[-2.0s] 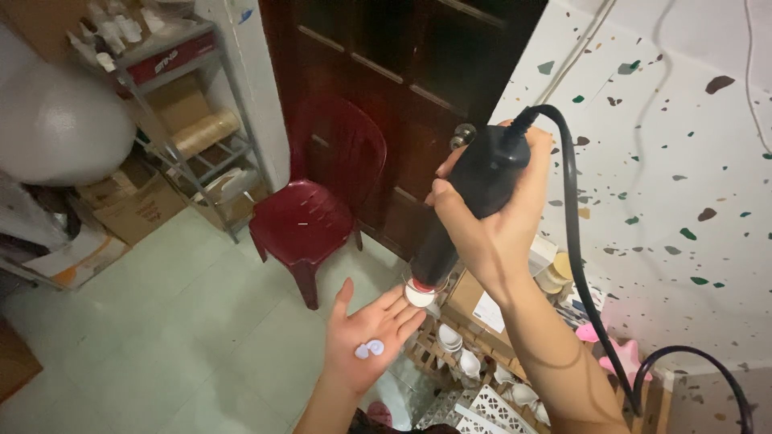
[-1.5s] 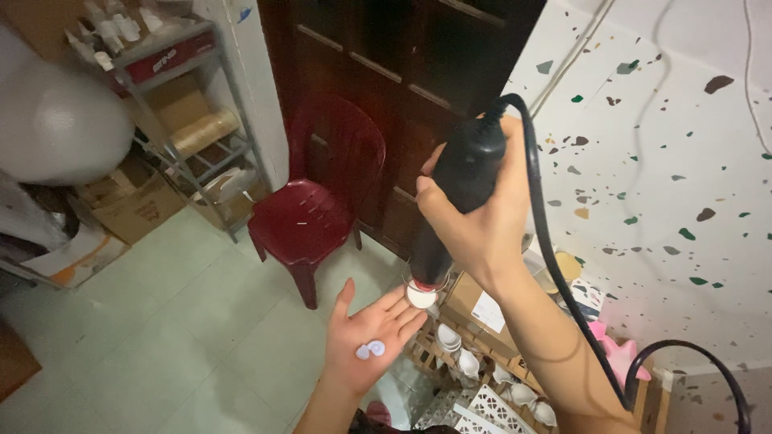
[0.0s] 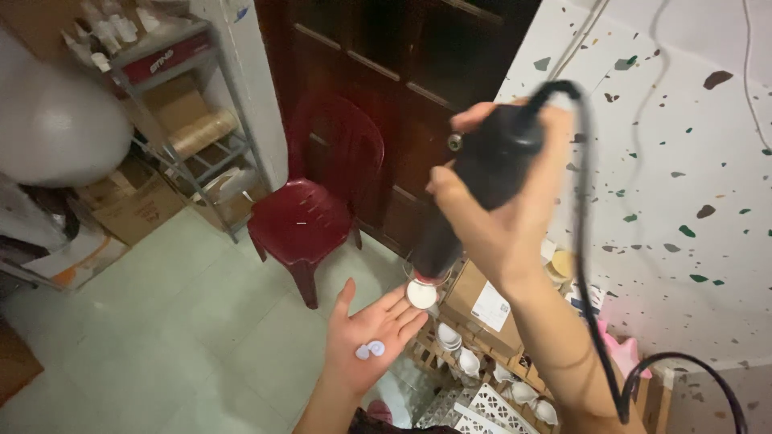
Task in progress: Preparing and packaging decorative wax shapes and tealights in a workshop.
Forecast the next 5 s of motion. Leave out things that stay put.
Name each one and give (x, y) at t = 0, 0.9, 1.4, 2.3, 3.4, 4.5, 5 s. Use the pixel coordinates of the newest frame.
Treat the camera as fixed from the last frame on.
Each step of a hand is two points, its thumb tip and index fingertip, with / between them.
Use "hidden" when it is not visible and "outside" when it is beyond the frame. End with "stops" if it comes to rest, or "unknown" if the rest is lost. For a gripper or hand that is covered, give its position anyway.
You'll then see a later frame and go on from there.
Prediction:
black corded heat gun: (475, 190) (542, 212) (545, 209) (650, 405) (573, 346) stops
white tealight candle: (421, 294) (424, 292) (427, 292) (490, 309) (461, 283) (439, 284) (444, 290)
round lilac wax shape: (376, 347) (377, 347) (380, 348) (437, 350) (419, 336) (429, 329) (451, 284)
small lilac wax shape: (362, 352) (363, 351) (366, 353) (423, 350) (406, 340) (394, 348) (395, 352)
left hand: (348, 280)/(422, 284) (350, 277)/(423, 284) (353, 279)/(424, 287) (424, 279)/(491, 300) (389, 268)/(460, 273) (365, 282)/(436, 276) (370, 282)/(445, 281)
right hand: (446, 170)/(517, 120) (539, 180)/(601, 157) (540, 178)/(607, 146) outside (564, 366)/(563, 370) (438, 340)/(467, 325) (458, 292)/(491, 278)

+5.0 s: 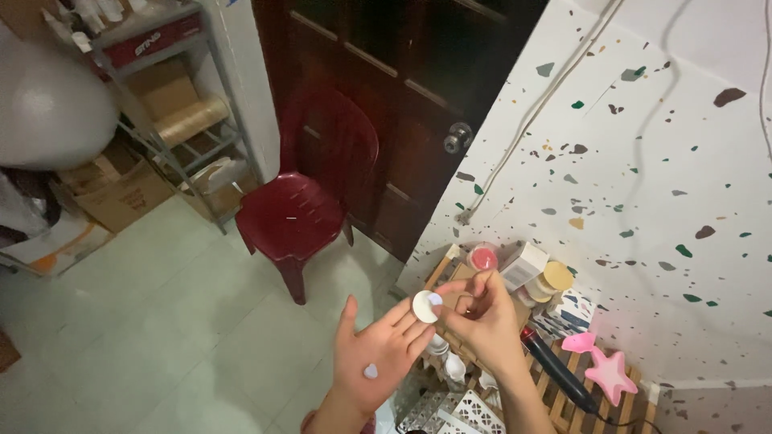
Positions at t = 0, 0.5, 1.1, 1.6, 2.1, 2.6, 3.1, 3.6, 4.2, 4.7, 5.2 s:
white tealight candle: (426, 306) (424, 313) (428, 317) (429, 316) (421, 297) (419, 317) (423, 321) (427, 325) (431, 332) (419, 330) (322, 341)
round lilac wax shape: (434, 299) (431, 306) (433, 306) (433, 306) (425, 289) hidden hidden hidden hidden (421, 317) (343, 319)
small lilac wax shape: (370, 371) (370, 376) (372, 376) (372, 375) (377, 362) (429, 323) (432, 324) (430, 326) (429, 330) (414, 328) (344, 328)
left hand: (348, 295)/(427, 296) (349, 299)/(428, 300) (354, 299)/(432, 302) (351, 297)/(431, 300) (342, 294)/(416, 284) (355, 300)/(424, 303) (357, 301)/(427, 305) (361, 302)/(431, 309) (359, 309)/(432, 315) (355, 305)/(417, 311) (324, 333)/(343, 322)
right hand: (441, 308)/(476, 295) (441, 309)/(473, 296) (443, 300)/(467, 295) (446, 304)/(469, 297) (380, 372)/(406, 355) (431, 330)/(464, 309) (427, 334)/(452, 303) (431, 321)/(445, 297) (429, 328)/(443, 302) (424, 334)/(435, 297) (342, 343)/(360, 292)

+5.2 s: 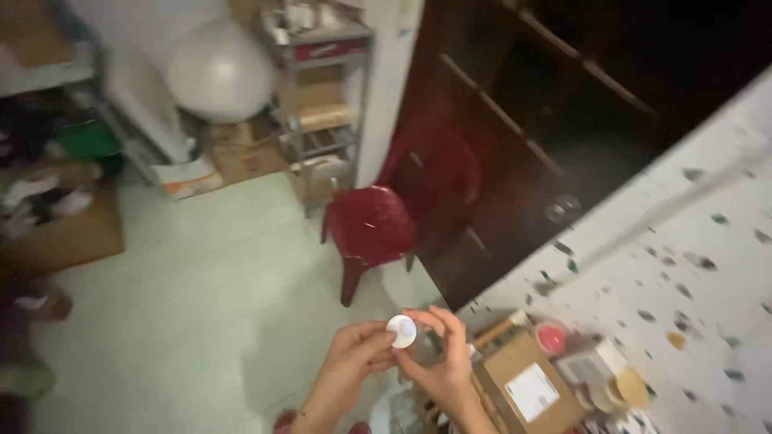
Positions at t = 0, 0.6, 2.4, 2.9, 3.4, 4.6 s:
white tealight candle: (402, 332) (123, 309) outside stops
round lilac wax shape: (407, 327) (118, 303) hidden hidden hidden hidden
small lilac wax shape: (404, 335) (117, 311) hidden hidden hidden hidden
left hand: (387, 331)/(404, 330) (100, 313)/(126, 304) unknown
right hand: (396, 349)/(432, 309) (109, 328)/(120, 278) outside outside outside outside

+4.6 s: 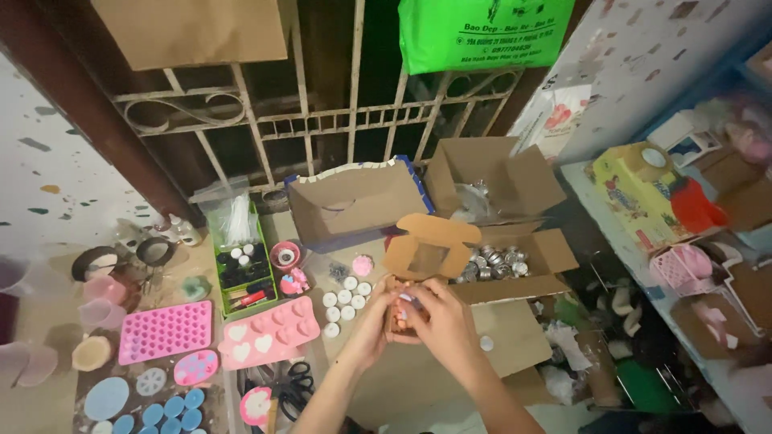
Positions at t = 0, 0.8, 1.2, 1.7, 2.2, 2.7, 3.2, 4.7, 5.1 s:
small cardboard box of wax shapes: (405, 313) (413, 302) (416, 302) (419, 305) (416, 309) (422, 310) (415, 307) (410, 304) (409, 308)
flat lilac wax shape: hidden (432, 287) (463, 285) (456, 295) hidden hidden hidden hidden hidden
right hand: (407, 306)/(409, 290) (446, 289)/(436, 291) (474, 289)/(467, 278) (453, 300)/(449, 289) (419, 313)/(425, 306) (428, 312)/(435, 295) (411, 311)/(417, 299) (410, 300)/(410, 283) (408, 303)/(409, 292)

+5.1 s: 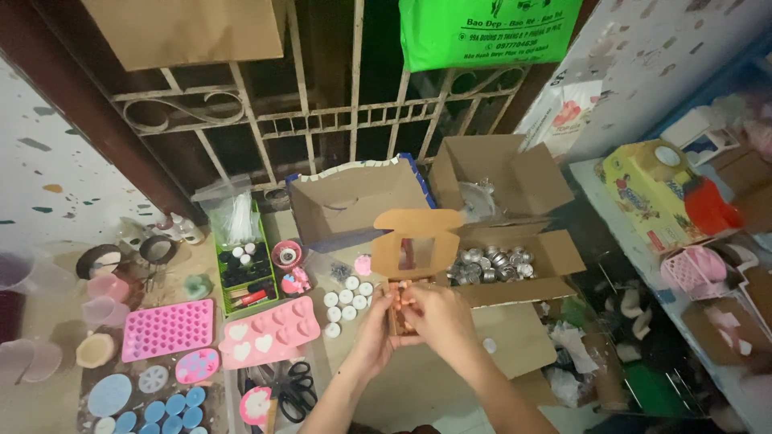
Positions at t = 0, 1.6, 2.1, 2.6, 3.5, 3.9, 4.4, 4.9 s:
small cardboard box of wax shapes: (405, 312) hidden hidden hidden (397, 371) stops
small orange wax shapes: hidden hidden hidden (419, 331) (425, 313) (318, 304) (288, 348) (312, 345)
white tealight candle: hidden hidden hidden hidden hidden (386, 305) (385, 303) (373, 275)
right hand: (405, 306)/(407, 296) (454, 358)/(457, 362) (436, 355)/(438, 357) (450, 333)/(445, 327) (468, 289)/(455, 273) (410, 311)/(413, 312) (391, 298)/(392, 302) (372, 292)/(381, 272)

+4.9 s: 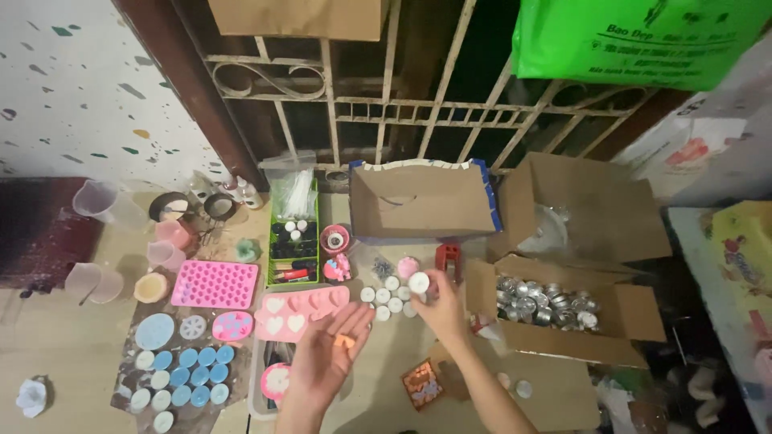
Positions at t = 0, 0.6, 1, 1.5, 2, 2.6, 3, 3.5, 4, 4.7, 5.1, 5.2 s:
small orange wax shapes: (344, 341) (401, 350) (400, 345) (319, 343) (267, 367) (292, 354) (345, 343) (445, 420) outside hidden hidden hidden
white tealight candle: (419, 283) (442, 327) (449, 309) (413, 326) (415, 328) (417, 331) (417, 331) (417, 331) (417, 331) hidden hidden hidden
white tealight candle: (418, 298) (418, 298) (418, 298) (418, 298) (419, 298) (413, 274) (450, 299) outside outside hidden hidden hidden
left hand: (326, 317)/(354, 305) (392, 320)/(425, 316) (390, 312)/(426, 308) (310, 324)/(332, 313) (251, 350)/(276, 334) (277, 336)/(303, 322) (334, 322)/(362, 310) (441, 388)/(482, 391) outside unknown
right hand: (413, 300)/(426, 281) (435, 340)/(451, 306) (444, 325)/(454, 286) (411, 332)/(414, 321) (407, 321)/(411, 299) (408, 288)/(420, 266) (440, 310)/(462, 274) (493, 429)/(531, 392) outside outside unknown

